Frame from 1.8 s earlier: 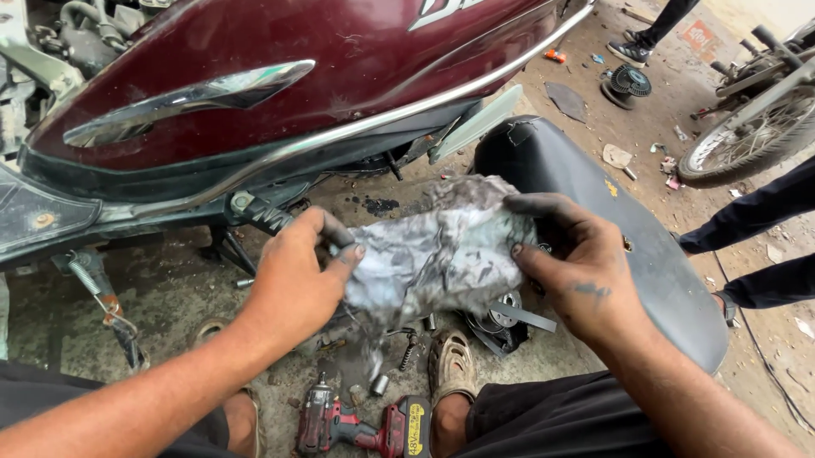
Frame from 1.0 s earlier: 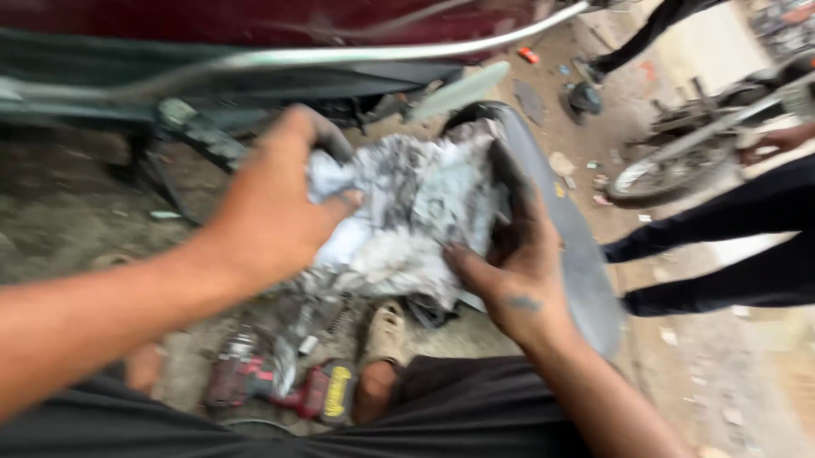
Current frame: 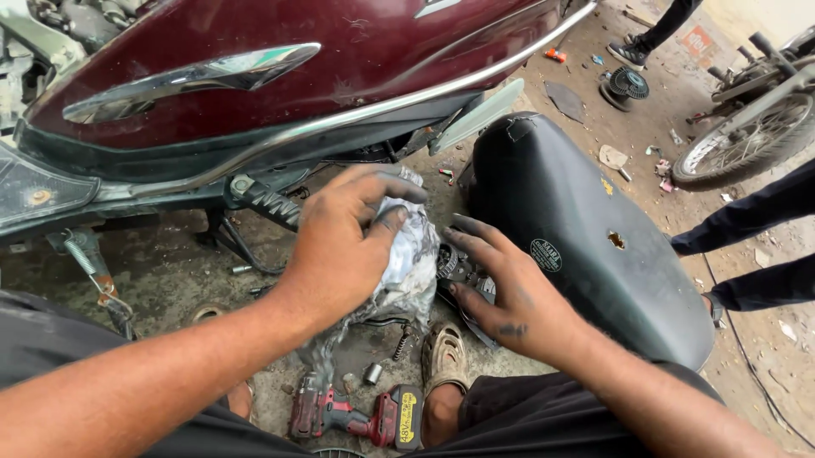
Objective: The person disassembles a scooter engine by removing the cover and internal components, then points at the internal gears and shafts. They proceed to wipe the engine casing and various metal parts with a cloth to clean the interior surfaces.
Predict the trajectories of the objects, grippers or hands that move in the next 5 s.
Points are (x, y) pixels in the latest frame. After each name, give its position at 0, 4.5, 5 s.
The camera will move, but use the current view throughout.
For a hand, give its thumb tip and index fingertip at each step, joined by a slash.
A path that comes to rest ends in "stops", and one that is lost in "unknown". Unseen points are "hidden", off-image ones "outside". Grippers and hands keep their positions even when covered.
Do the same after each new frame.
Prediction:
grease-stained white cloth: (397, 261) hidden (418, 251)

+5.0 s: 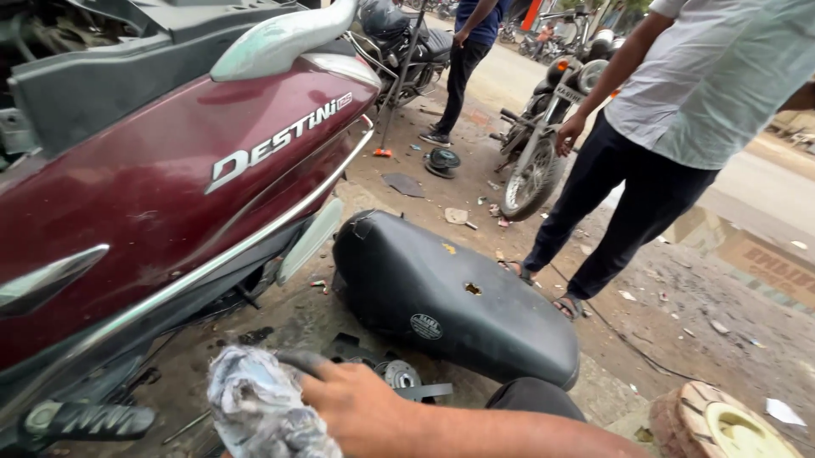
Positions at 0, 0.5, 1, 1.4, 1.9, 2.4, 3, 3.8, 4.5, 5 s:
grease-stained white cloth: (261, 407) (214, 400) (225, 408) (234, 399) (272, 392) outside (209, 450) (263, 392) (297, 423) (268, 409)
right hand: (302, 444)/(264, 403) outside/(247, 424) outside outside/(279, 451) outside/(299, 439) outside (289, 442)/(244, 406) outside/(294, 450) outside outside

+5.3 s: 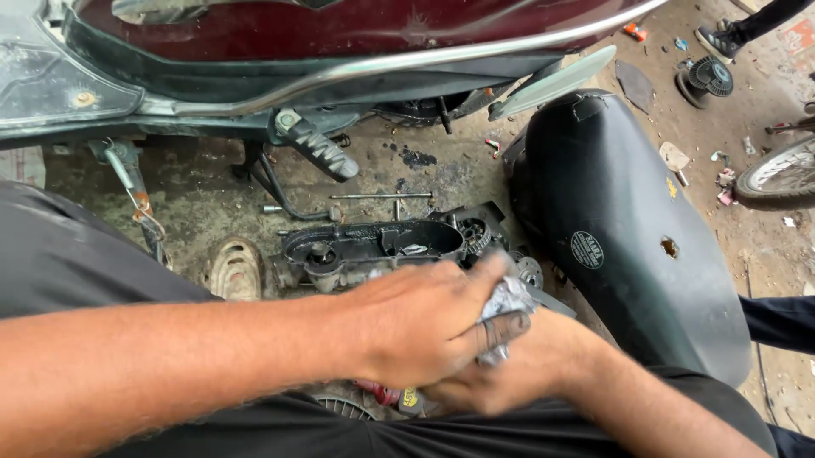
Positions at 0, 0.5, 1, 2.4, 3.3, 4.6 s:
grease-stained white cloth: (506, 312) (509, 353) (465, 362) (481, 308) (546, 284) (484, 322)
left hand: (518, 319)/(494, 277) (529, 373)/(517, 337) (489, 357)/(512, 330) (433, 365)/(438, 349) (444, 342)/(519, 340) (393, 351)/(413, 330)

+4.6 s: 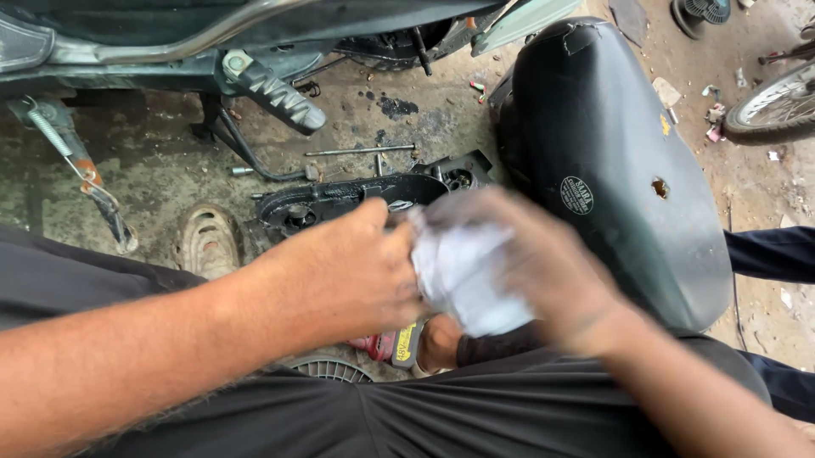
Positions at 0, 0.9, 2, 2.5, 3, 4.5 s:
grease-stained white cloth: (465, 270) (450, 231) (393, 254) (390, 316) (459, 304) (446, 262)
left hand: (372, 307)/(393, 284) (379, 287)/(379, 283) (385, 319)/(402, 296) (356, 316)/(348, 299) (400, 296)/(444, 292) (437, 317)/(439, 295)
right hand: (467, 284)/(444, 216) (467, 235)/(459, 181) (420, 272)/(391, 210) (407, 326)/(399, 284) (430, 275)/(412, 262) (464, 266)/(458, 227)

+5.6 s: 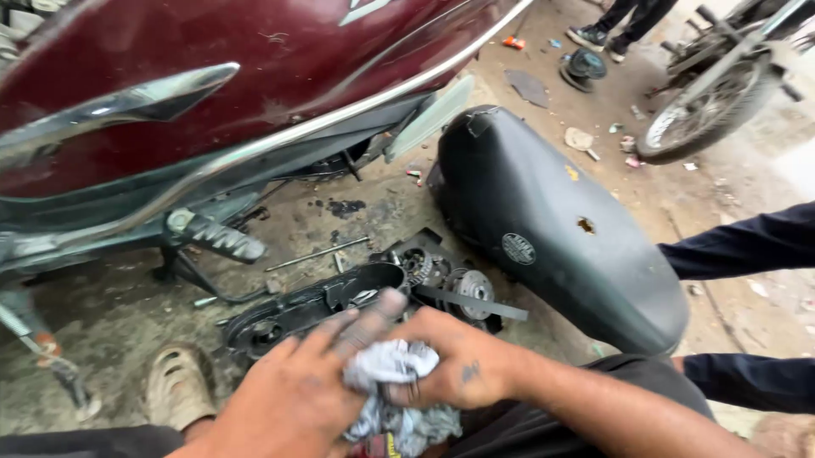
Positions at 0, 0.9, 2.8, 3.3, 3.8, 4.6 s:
grease-stained white cloth: (392, 379) (378, 306) hidden (420, 250) (328, 304) (379, 371)
left hand: (355, 448)/(347, 408) (333, 396)/(361, 365) unknown
right hand: (390, 414)/(370, 378) (398, 336)/(392, 278) unknown

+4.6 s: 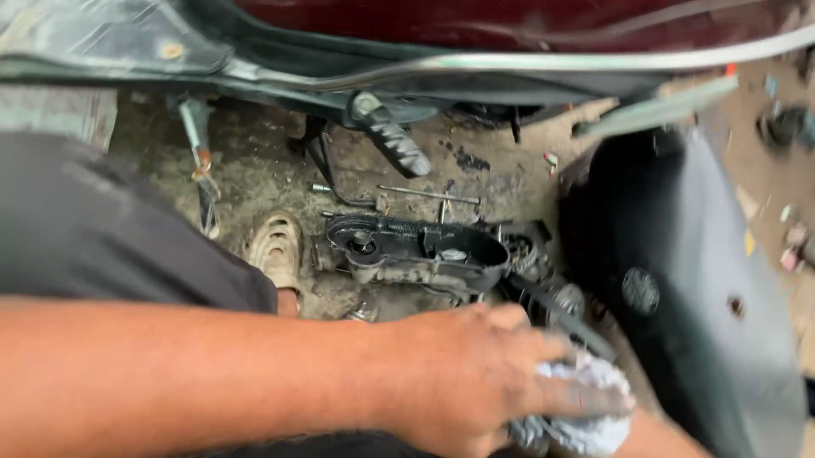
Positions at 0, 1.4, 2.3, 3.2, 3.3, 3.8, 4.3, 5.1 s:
grease-stained white cloth: (576, 405) (475, 426) (334, 301) (335, 302) (334, 301) (334, 300) (333, 298) (439, 151)
left hand: (511, 457)/(621, 433) (449, 431)/(494, 379) (380, 369)/(413, 339) (375, 377)/(409, 351) (375, 377)/(407, 353) (372, 378)/(409, 353) (372, 374)/(401, 354) (379, 174)/(433, 182)
right hand: (528, 433)/(505, 403) outside/(518, 442) (542, 453)/(504, 369) (518, 441)/(494, 353) (517, 443)/(494, 347) (514, 438)/(492, 352) (507, 438)/(486, 356) (480, 168)/(510, 131)

